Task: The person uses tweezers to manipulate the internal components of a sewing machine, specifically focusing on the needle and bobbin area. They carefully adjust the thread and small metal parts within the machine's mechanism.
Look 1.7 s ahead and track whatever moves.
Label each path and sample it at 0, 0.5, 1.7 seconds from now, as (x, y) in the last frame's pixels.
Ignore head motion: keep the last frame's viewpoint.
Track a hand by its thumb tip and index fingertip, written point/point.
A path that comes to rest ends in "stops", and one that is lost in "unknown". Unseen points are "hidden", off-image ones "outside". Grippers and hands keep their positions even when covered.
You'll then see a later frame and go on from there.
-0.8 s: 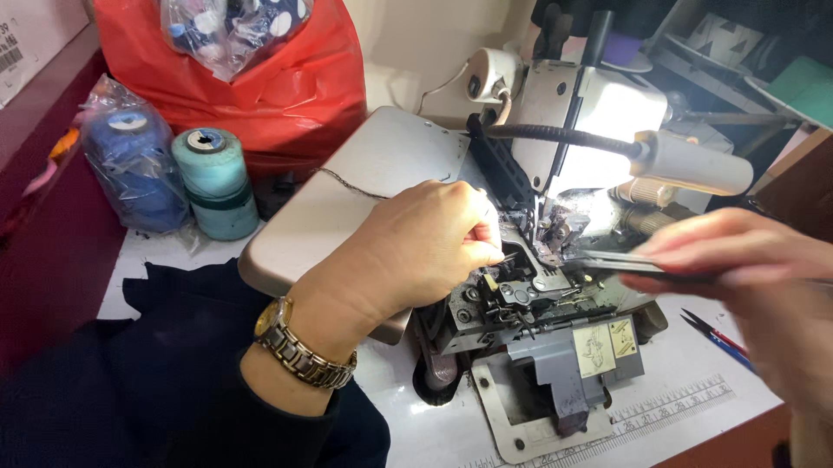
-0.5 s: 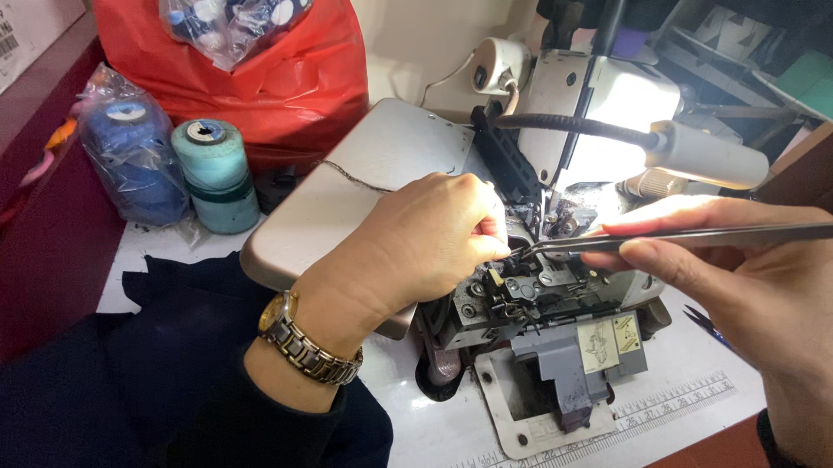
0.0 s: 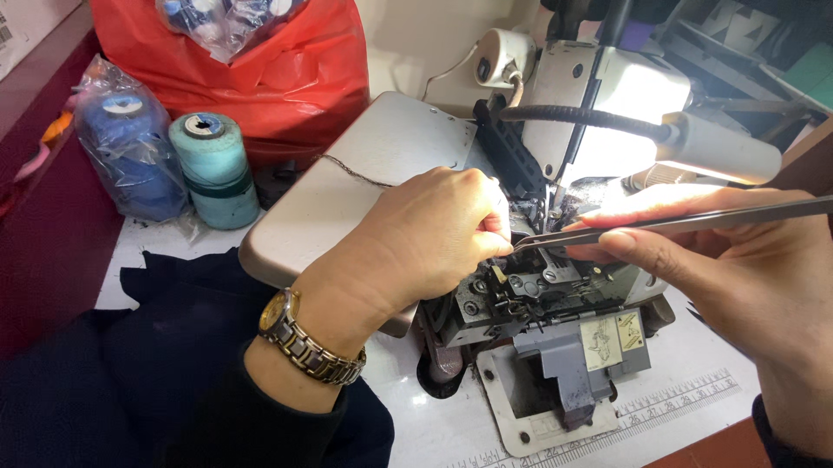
metal tweezers: (677, 224) (676, 222) (678, 254)
left hand: (490, 240)/(470, 251) (494, 242)/(471, 249) (508, 256)/(517, 240)
right hand: (601, 240)/(592, 219) (602, 237)/(594, 215) (614, 234)/(622, 231)

